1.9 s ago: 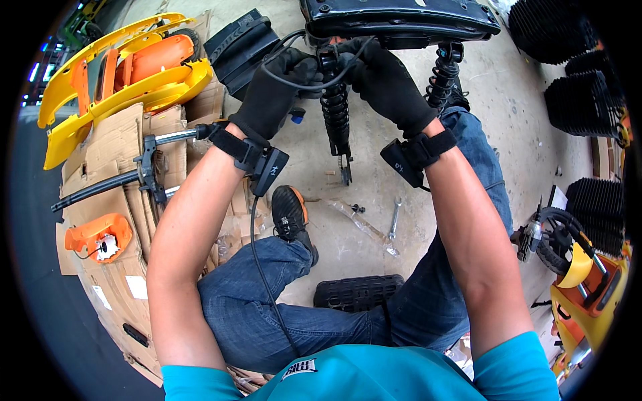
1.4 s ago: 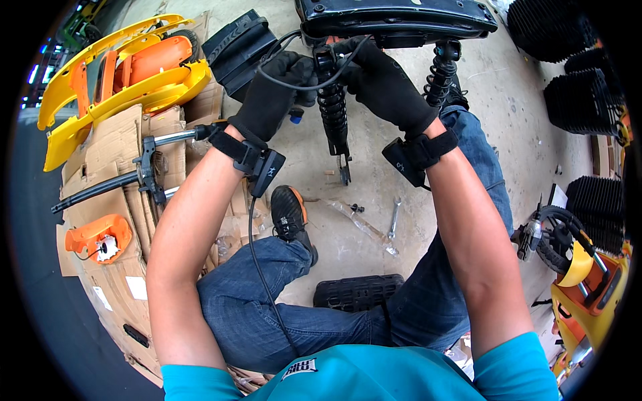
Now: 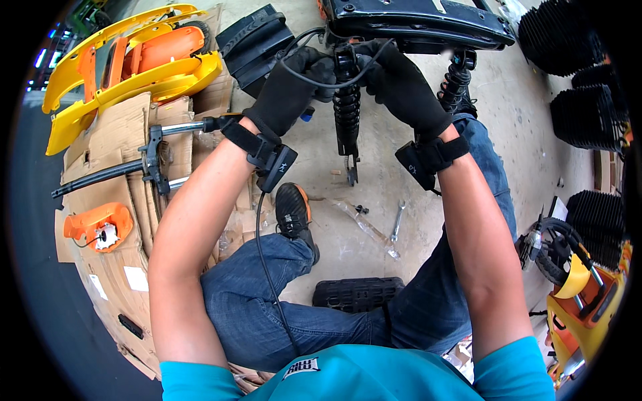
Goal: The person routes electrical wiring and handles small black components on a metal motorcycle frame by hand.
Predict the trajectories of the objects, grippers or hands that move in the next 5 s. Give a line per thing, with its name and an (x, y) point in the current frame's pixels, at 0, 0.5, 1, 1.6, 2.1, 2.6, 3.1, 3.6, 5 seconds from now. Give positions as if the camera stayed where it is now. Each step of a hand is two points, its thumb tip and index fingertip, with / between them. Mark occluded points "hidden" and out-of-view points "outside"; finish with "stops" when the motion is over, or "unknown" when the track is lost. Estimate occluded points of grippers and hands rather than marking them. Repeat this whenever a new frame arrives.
black electrical cable: (327, 86) (327, 85) (328, 86) (334, 85) (338, 85) (338, 84) (337, 85) (338, 85) (339, 80)
left hand: (330, 63)/(331, 71) (330, 63)/(332, 72) (330, 65)/(332, 69) (329, 63)/(331, 71) (332, 63)/(335, 71) (329, 62)/(332, 73) (329, 63)/(334, 69) (330, 63)/(334, 68) (330, 80)/(330, 79)
right hand: (364, 60)/(357, 53) (364, 59)/(358, 55) (362, 62)/(357, 53) (362, 60)/(355, 54) (363, 60)/(357, 50) (361, 61)/(357, 49) (360, 60)/(358, 58) (358, 63)/(358, 54) (374, 73)/(373, 80)

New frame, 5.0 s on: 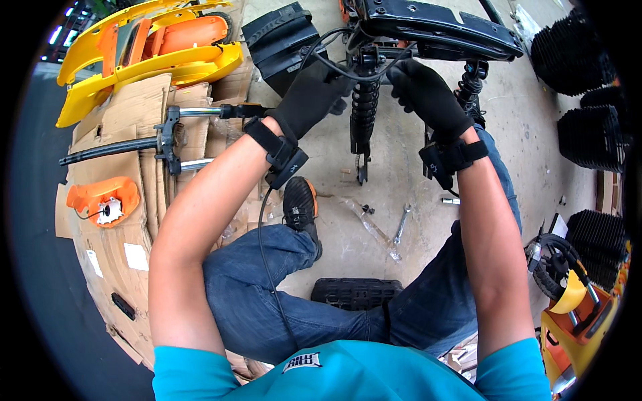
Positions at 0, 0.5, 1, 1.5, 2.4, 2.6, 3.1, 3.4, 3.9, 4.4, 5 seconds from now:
black electrical cable: (359, 78) (352, 76) (318, 42) (340, 51) (372, 83) (375, 84) (385, 96) (387, 97) (380, 98) stops
left hand: (351, 78)/(350, 77) (336, 73)/(335, 66) (289, 17)/(287, 16) (325, 18)/(319, 15) (367, 91)/(366, 84) (363, 101)/(365, 96) (373, 124)/(373, 111) (377, 121)/(373, 110) (364, 106)/(359, 103) stops
right hand: (392, 75)/(390, 82) (517, 94)/(509, 98) (614, 110)/(596, 92) (475, 116)/(469, 118) (430, 117)/(433, 110) (441, 82)/(440, 69) (436, 54)/(426, 47) (437, 60)/(427, 44) (443, 49)/(430, 46) stops

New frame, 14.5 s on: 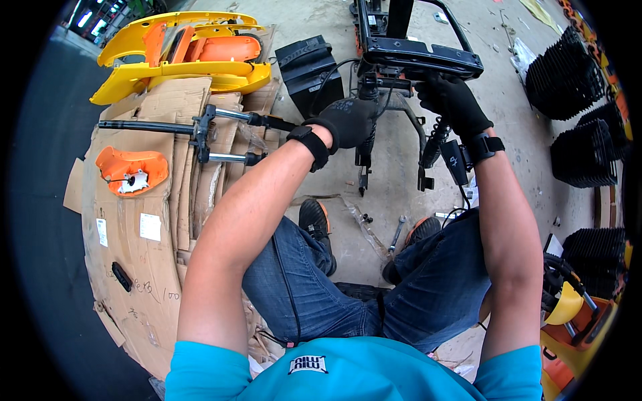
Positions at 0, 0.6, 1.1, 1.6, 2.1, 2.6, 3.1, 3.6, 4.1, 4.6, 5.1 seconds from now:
black electrical cable: (381, 112) (381, 112) (381, 112) (382, 110) (383, 106) (383, 99) (352, 66) (352, 65) (380, 103) (352, 67) (351, 67)
left hand: (368, 121)/(369, 118) (368, 119)/(370, 117) (368, 119)/(367, 118) (376, 119)/(366, 117) (374, 112)/(376, 107) (380, 108)/(379, 98) (374, 97)/(379, 88) (370, 98)/(373, 90) (367, 112)/(370, 108) (355, 98)/(359, 92) (365, 99)/(359, 99)

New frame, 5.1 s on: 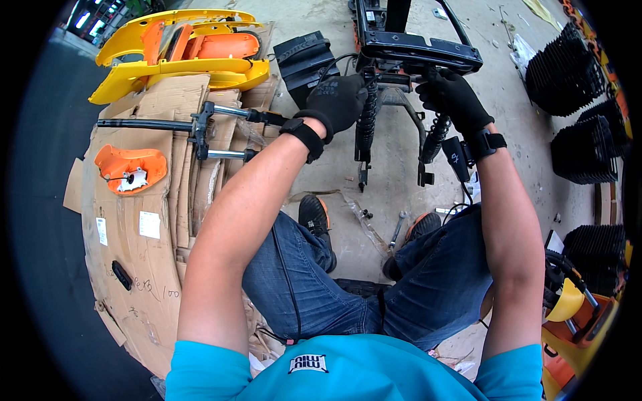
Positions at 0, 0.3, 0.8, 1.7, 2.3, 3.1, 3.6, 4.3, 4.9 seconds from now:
black electrical cable: (349, 62) (348, 62) (348, 63) (346, 59) (377, 80) (358, 88) (342, 91) stops
small black fastener: (367, 214) (367, 214) (367, 214) (367, 214) (367, 214) (363, 206) (374, 192) (373, 149) (400, 136)
left hand: (363, 93)/(357, 94) (362, 91)/(360, 89) (360, 94)/(363, 90) (363, 89)/(368, 81) (359, 95)/(362, 90) (328, 79)/(325, 79) (359, 119)/(357, 109) (392, 118)/(394, 111) (401, 120)/(404, 117)
right hand: (427, 67)/(421, 81) (426, 68)/(421, 81) (425, 70)/(420, 83) (425, 76)/(422, 85) (433, 117)/(432, 120) (368, 218)/(369, 208) (385, 199)/(384, 192) (401, 139)/(400, 132) (413, 141)/(409, 131)

